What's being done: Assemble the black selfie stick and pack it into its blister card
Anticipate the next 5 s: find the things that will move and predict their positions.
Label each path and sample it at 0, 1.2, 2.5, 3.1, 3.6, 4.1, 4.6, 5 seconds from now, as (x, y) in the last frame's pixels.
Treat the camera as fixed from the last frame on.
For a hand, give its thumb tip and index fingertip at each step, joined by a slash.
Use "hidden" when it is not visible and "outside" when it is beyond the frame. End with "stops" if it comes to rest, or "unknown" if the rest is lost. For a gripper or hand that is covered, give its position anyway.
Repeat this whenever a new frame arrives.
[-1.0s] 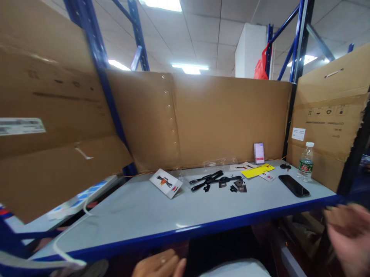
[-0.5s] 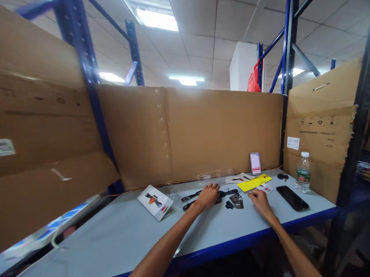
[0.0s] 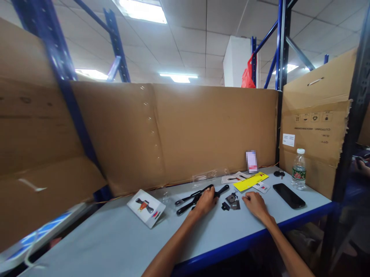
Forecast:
black selfie stick body: (215, 195) (187, 225) (188, 223) (201, 214) (202, 215) (206, 217) (200, 219) (200, 217)
gray slotted metal plate: (214, 201) (214, 201) (212, 202) (214, 208) (211, 211) (206, 215) (200, 217) (199, 216)
left hand: (216, 198)/(215, 194) (191, 217)/(194, 213) (188, 215)/(194, 211) (201, 210)/(204, 215) (200, 212)/(205, 219) (208, 218)/(208, 225) (204, 217)/(207, 219) (203, 216)/(206, 217)
right hand: (245, 197)/(248, 204) (245, 197)/(249, 204) (209, 200)/(214, 200) (213, 211)/(219, 216) (211, 214)/(216, 220) (209, 218)/(213, 223) (221, 208)/(220, 213) (241, 199)/(241, 197)

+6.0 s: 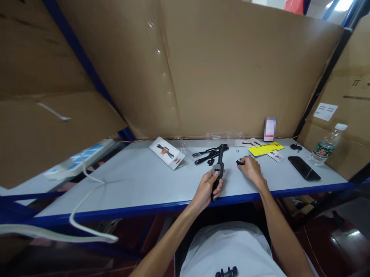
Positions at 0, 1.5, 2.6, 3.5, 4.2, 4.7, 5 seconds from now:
small black clamp plate: (239, 162) (218, 170) (215, 170) hidden hidden hidden hidden
left hand: (222, 171)/(223, 172) (221, 169)/(220, 175) (218, 168)/(221, 172) (212, 165)/(217, 171) (213, 164)/(217, 172) (212, 166)/(216, 172) (212, 167)/(216, 173)
right hand: (239, 166)/(240, 165) (222, 165)/(225, 168) (247, 154)/(250, 155) (217, 160)/(216, 162) (214, 164)/(211, 167) (215, 164)/(215, 167) (217, 164)/(217, 167)

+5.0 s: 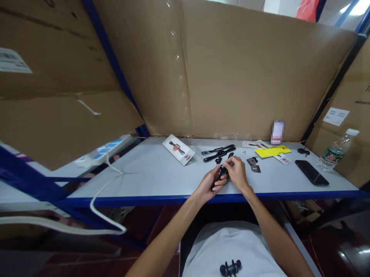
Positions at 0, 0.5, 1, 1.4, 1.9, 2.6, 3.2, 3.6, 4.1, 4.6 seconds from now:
left hand: (220, 166)/(224, 171) (221, 162)/(219, 173) (221, 164)/(219, 173) (222, 163)/(221, 174) (221, 162)/(224, 172) (220, 167)/(216, 174) (221, 163)/(222, 171) (222, 164)/(224, 170) (220, 162)/(222, 171) (222, 163)/(226, 169)

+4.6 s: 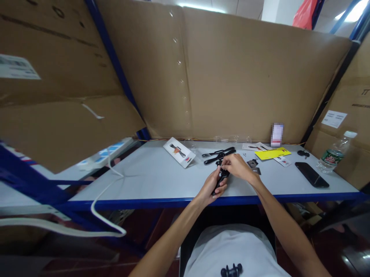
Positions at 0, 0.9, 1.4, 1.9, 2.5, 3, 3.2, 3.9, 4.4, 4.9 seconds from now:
left hand: (223, 165)/(226, 171) (220, 163)/(222, 173) (220, 162)/(225, 173) (221, 163)/(227, 171) (221, 162)/(223, 172) (221, 163)/(222, 175) (221, 162)/(222, 174) (221, 162)/(224, 172) (224, 167)/(223, 175) (231, 174)/(231, 170)
right hand: (224, 166)/(221, 168) (223, 163)/(225, 168) (224, 163)/(226, 168) (224, 162)/(226, 168) (221, 163)/(224, 170) (222, 162)/(225, 169) (220, 163)/(224, 171) (220, 163)/(223, 172) (235, 160)/(234, 167) (230, 168)/(232, 175)

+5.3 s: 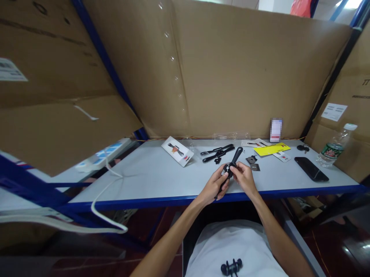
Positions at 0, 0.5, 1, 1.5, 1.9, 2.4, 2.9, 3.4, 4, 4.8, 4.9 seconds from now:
black selfie stick body: (230, 170) (228, 168) (229, 168) (229, 168) (231, 171) (231, 172) (231, 170) (231, 171) (233, 173) (222, 166) (223, 166)
left hand: (232, 173)/(233, 166) (228, 171)/(229, 169) (229, 171)/(229, 172) (229, 172)/(230, 170) (231, 174)/(234, 169) (232, 175)/(236, 168) (230, 174)/(234, 166) (231, 175)/(234, 168) (233, 176)/(236, 167) (219, 165)/(221, 171) (219, 165)/(221, 172)
right hand: (230, 166)/(234, 173) (232, 167)/(232, 172) (232, 168)/(233, 174) (233, 168)/(233, 173) (233, 165)/(235, 175) (233, 166)/(237, 176) (238, 165)/(237, 169) (229, 175)/(226, 168) (230, 175)/(229, 172) (243, 165)/(241, 173) (239, 166)/(237, 174)

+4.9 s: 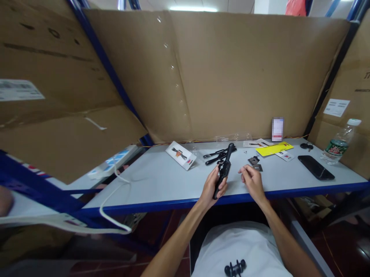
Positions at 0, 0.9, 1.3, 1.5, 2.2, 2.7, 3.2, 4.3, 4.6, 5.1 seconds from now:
black selfie stick body: (225, 168) (221, 166) (234, 162) (233, 162) (233, 163) (234, 163) (234, 162) (222, 168) (222, 171) (218, 174)
clear plastic blister shell: hidden hidden hidden hidden (195, 158) (195, 158) hidden (221, 182) (221, 183) (220, 179)
left hand: (220, 167)/(223, 174) (223, 169)/(223, 164) (226, 171)/(227, 164) (202, 163)/(205, 154) (172, 168)/(175, 164) (192, 158)/(191, 154) unknown
right hand: (241, 167)/(238, 175) (218, 188)/(222, 192) (230, 176)/(230, 179) (230, 177)/(231, 180) (230, 176)/(232, 180) (230, 176)/(231, 180) (230, 177)/(232, 180) (226, 188)/(221, 175) (227, 192)/(218, 178) (227, 183)/(223, 180)

